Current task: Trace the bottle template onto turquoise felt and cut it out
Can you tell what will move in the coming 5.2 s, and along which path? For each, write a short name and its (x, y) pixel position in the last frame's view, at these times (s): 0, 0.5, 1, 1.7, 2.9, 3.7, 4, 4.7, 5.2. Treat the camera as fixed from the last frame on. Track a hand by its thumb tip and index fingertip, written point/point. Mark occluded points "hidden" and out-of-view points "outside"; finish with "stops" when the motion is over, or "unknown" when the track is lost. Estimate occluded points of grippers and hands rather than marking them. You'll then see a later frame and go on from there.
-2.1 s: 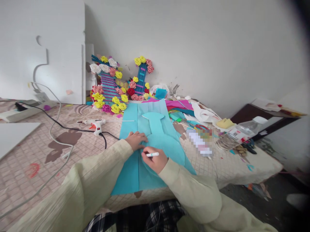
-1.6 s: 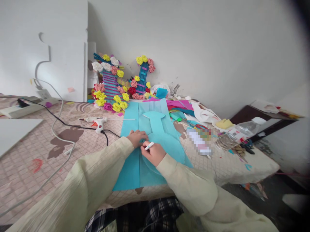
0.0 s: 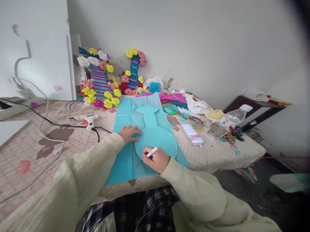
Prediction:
white marker pen: (152, 152) (155, 152) (154, 155) (164, 158) (186, 156) (183, 158) (181, 158) (193, 150) (193, 148)
left hand: (139, 140)/(141, 136) (136, 155)/(142, 135) (134, 159)/(143, 135) (134, 160)/(143, 135) (142, 153)/(142, 134) unknown
right hand: (143, 156)/(145, 160) (145, 155)/(147, 159) (146, 158)/(147, 161) (156, 160)/(157, 164) (177, 156)/(177, 160) (173, 160)/(174, 163) (172, 160)/(173, 163) (183, 150)/(183, 154) (182, 151)/(184, 153)

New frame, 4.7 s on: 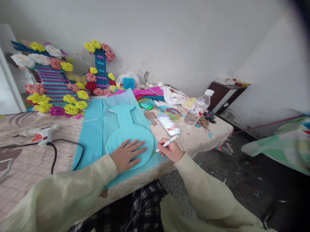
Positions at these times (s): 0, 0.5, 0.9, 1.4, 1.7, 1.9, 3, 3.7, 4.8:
white marker pen: (167, 144) (166, 141) (163, 143) (164, 138) (163, 134) (162, 133) (144, 116) (144, 118) (156, 123)
left hand: (141, 161)/(147, 150) (149, 153)/(149, 150) stops
right hand: (157, 146)/(158, 149) (156, 146)/(159, 149) (154, 147)/(156, 150) (156, 141)/(158, 144) (155, 138)/(157, 140) (155, 136)/(157, 139) (137, 118)/(138, 119) (138, 121)/(139, 122) (148, 125)/(149, 126)

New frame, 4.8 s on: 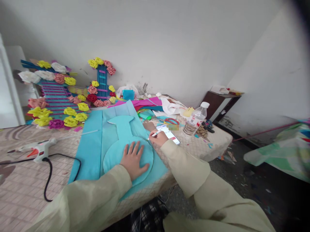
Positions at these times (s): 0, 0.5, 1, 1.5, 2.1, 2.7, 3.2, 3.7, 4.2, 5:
white marker pen: (155, 134) (160, 139) (163, 146) (169, 150) (167, 150) (166, 146) (168, 155) (168, 165) (169, 139) (141, 119)
right hand: (148, 136)/(148, 137) (151, 141)/(153, 142) (156, 148)/(156, 149) (160, 153)/(161, 153) (159, 153)/(160, 154) (158, 148)/(158, 148) (160, 155)/(159, 156) (160, 164)/(160, 165) (158, 140)/(157, 140) (135, 119)/(135, 119)

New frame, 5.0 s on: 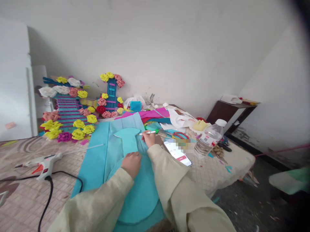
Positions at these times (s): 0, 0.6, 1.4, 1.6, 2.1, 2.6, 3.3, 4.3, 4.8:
white marker pen: (148, 133) (145, 134) (145, 134) (145, 135) (145, 136) (145, 138) (145, 139) (147, 140) (149, 143)
right hand: (142, 132)/(142, 133) (141, 135)/(142, 136) (140, 136)/(142, 138) (140, 137)/(142, 139) (140, 140)/(143, 142) (141, 143)/(143, 144) (141, 144)/(143, 144) (144, 144)/(146, 147) unknown

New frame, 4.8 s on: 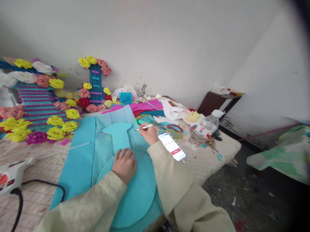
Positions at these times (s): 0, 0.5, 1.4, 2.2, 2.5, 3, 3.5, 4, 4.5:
white marker pen: (142, 138) (144, 142) (133, 127) (145, 120) (144, 124) (137, 126) (136, 126) (139, 124) (143, 123)
left hand: (134, 159)/(135, 158) (134, 160)/(136, 160) (124, 155)/(127, 152) (124, 138)/(124, 135) (125, 138)/(124, 132) stops

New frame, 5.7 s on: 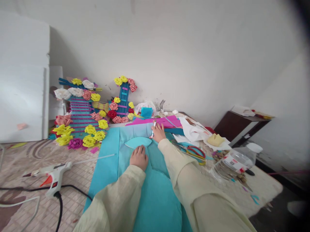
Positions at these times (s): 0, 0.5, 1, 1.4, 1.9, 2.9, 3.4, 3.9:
white marker pen: (154, 130) (155, 127) (137, 130) (131, 133) (128, 134) (126, 134) stops
right hand: (150, 132)/(150, 128) (149, 126)/(149, 124) (132, 132)/(132, 132) (125, 137)/(126, 137) (124, 137)/(124, 137) (122, 136)/(123, 135) unknown

